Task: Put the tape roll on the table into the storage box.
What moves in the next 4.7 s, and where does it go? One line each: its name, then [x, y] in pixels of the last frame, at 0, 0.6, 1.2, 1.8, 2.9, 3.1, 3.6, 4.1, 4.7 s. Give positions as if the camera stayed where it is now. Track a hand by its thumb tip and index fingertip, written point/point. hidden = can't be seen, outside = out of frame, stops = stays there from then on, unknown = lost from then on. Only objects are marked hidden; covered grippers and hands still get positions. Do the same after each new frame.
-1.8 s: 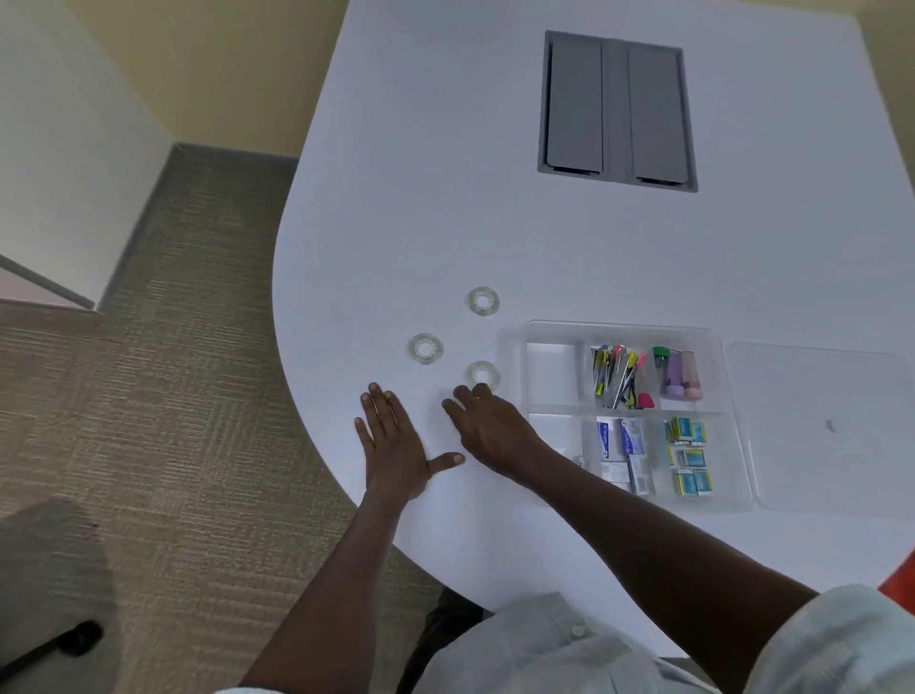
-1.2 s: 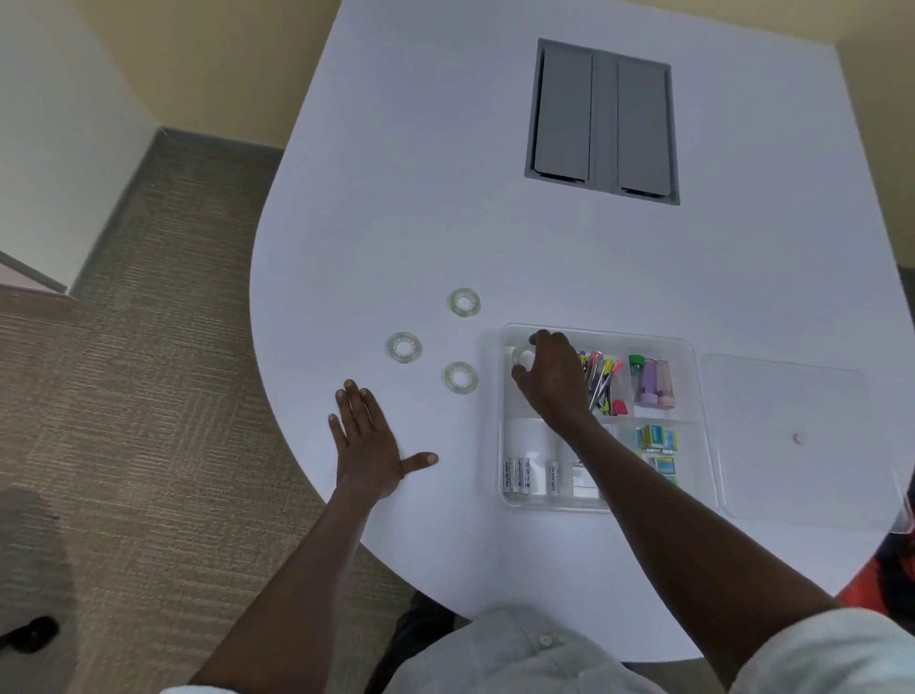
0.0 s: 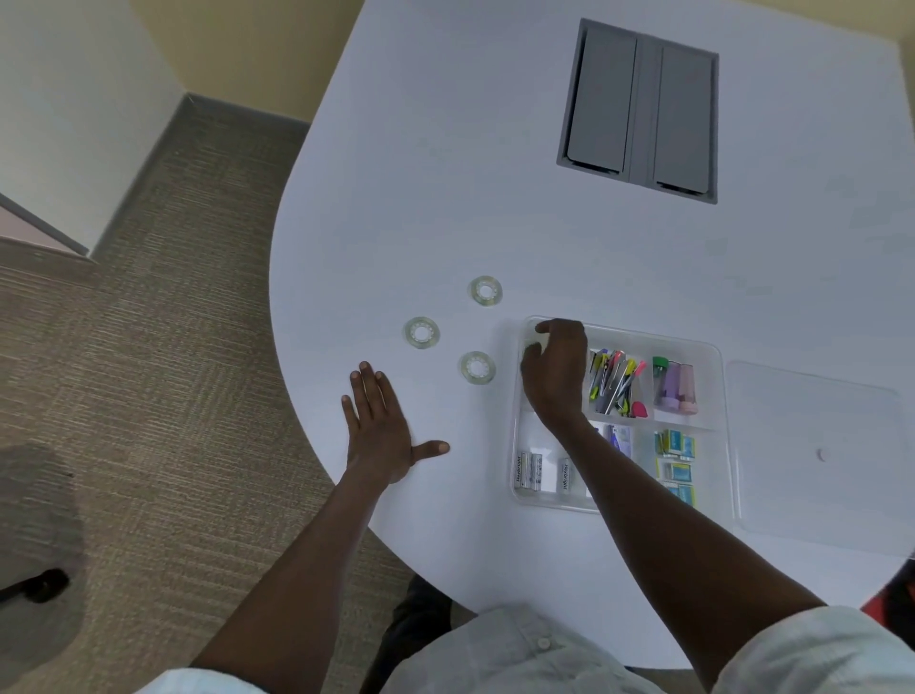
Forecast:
clear tape roll: [478, 368] [465, 365] [548, 362] [536, 388] stops
clear tape roll: [422, 332] [422, 332] [422, 332] [422, 332] [427, 342] [430, 351] [559, 333] [541, 353] [540, 351]
right hand: [541, 352]/[541, 331] [481, 371]/[471, 355] [537, 376]/[555, 348] [538, 393]/[549, 374] [446, 356]/[425, 338] [444, 366]/[432, 348] [548, 347]/[567, 314] [536, 366]/[555, 350] [533, 367]/[550, 349]

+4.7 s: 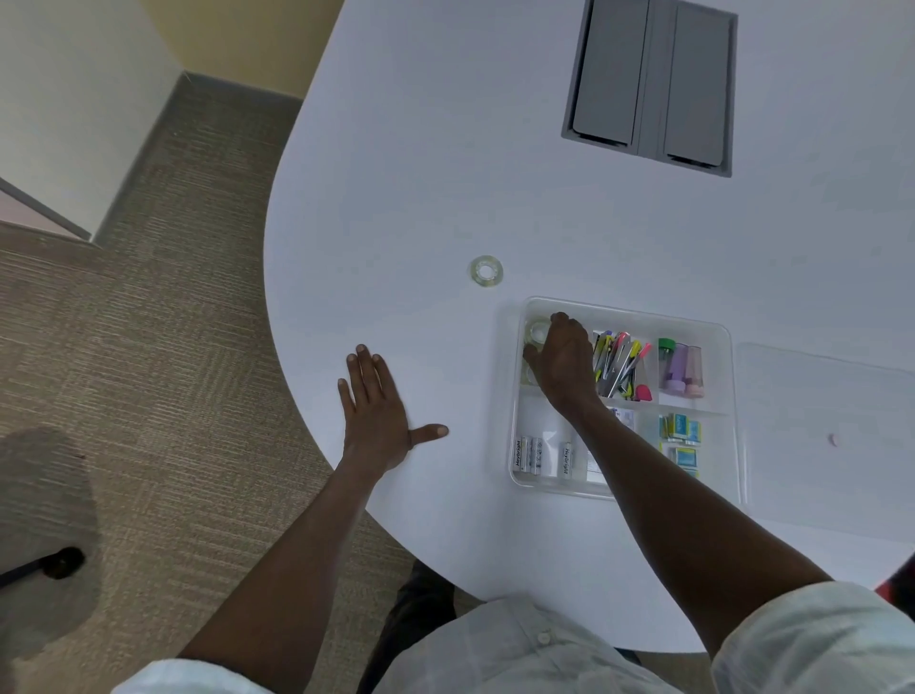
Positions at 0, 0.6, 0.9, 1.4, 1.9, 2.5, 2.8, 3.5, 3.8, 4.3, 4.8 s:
clear tape roll: [486, 270] [486, 270] [486, 270] [486, 270] [479, 278] [566, 338] [543, 366] [537, 366] stops
right hand: [533, 349]/[552, 331] [535, 350]/[553, 338] [535, 347]/[559, 331] [509, 291]/[508, 261] [489, 286]/[473, 275] [549, 352]/[572, 323] [534, 375]/[562, 355] [528, 376]/[558, 356] [552, 367]/[558, 373] stops

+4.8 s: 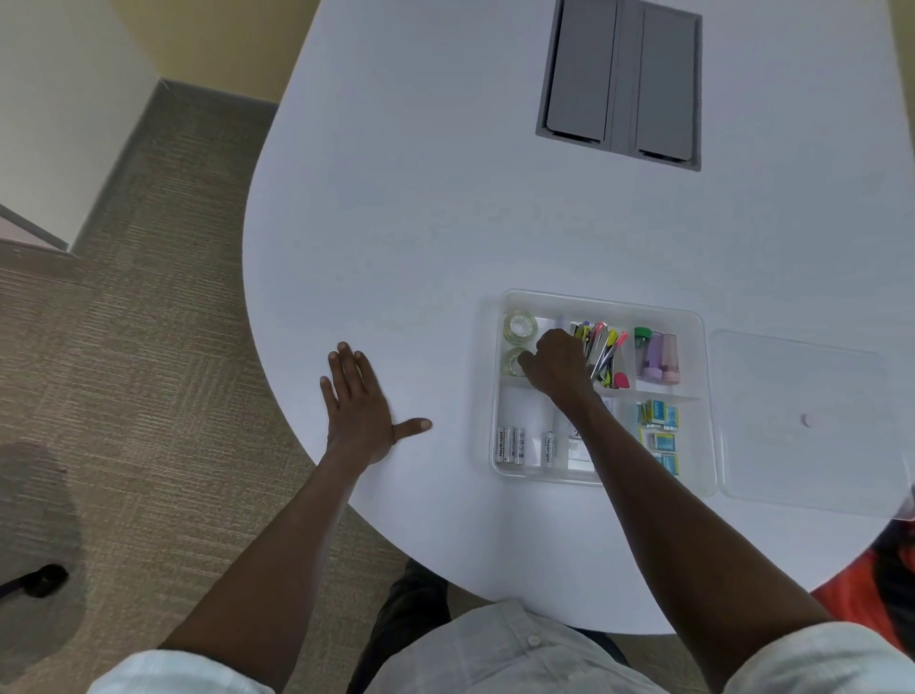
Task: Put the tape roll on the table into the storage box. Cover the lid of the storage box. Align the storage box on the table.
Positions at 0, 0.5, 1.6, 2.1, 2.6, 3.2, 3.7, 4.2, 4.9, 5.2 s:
clear plastic lid with red sticker: [806, 421] [806, 421] [806, 421] [811, 427] [821, 427] [844, 359] [865, 219] [658, 318] [592, 383] [588, 381]
left hand: [435, 419]/[355, 356] [434, 418]/[354, 356] [510, 341]/[465, 306] [664, 361]/[631, 326] [682, 407]/[647, 364] [712, 376]/[679, 336] [687, 314]/[632, 293] [556, 364]/[569, 365] [495, 415]/[496, 401] [492, 423]/[486, 394]
right hand: [528, 357]/[540, 363] [534, 364]/[530, 357] [669, 357]/[659, 348] [749, 446]/[753, 445] [761, 454]/[765, 472] [897, 410]/[896, 395] outside [818, 405]/[836, 400] [724, 459]/[715, 459] [720, 459]/[717, 437]

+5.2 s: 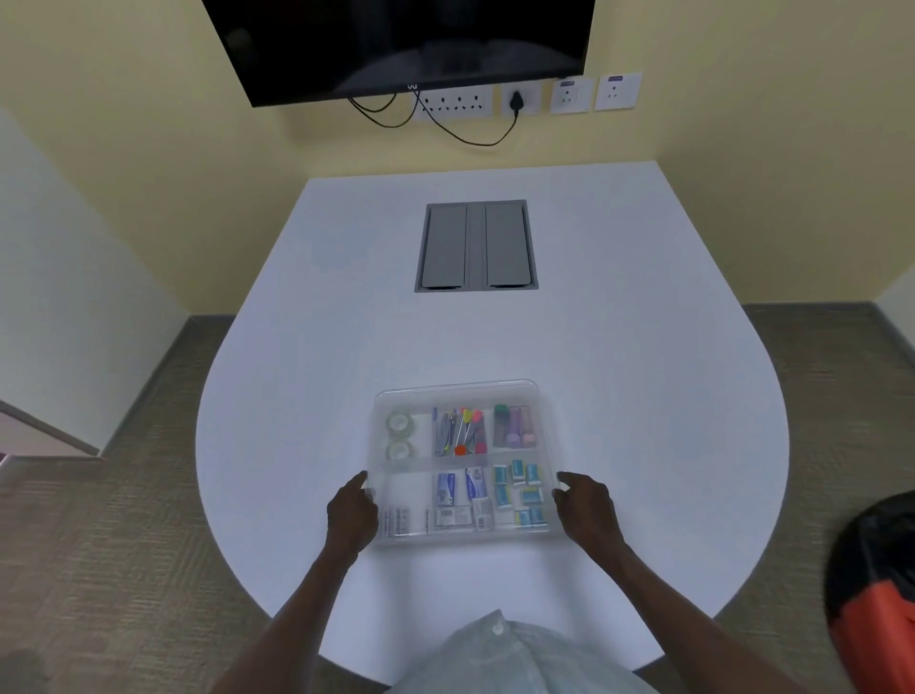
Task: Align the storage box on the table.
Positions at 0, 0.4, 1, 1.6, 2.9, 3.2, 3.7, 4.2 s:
left hand: [364, 499]/[365, 478] [382, 527]/[369, 522] [389, 530]/[366, 472] [396, 484]/[375, 477] [433, 455]/[433, 386] [431, 461]/[429, 382] [437, 484]/[382, 399] [432, 484]/[377, 434]
right hand: [557, 494]/[560, 478] [564, 517]/[559, 481] [558, 526]/[553, 448] [539, 485]/[549, 448] [518, 435]/[482, 384] [518, 427]/[482, 382] [529, 463]/[526, 384] [541, 486]/[542, 439]

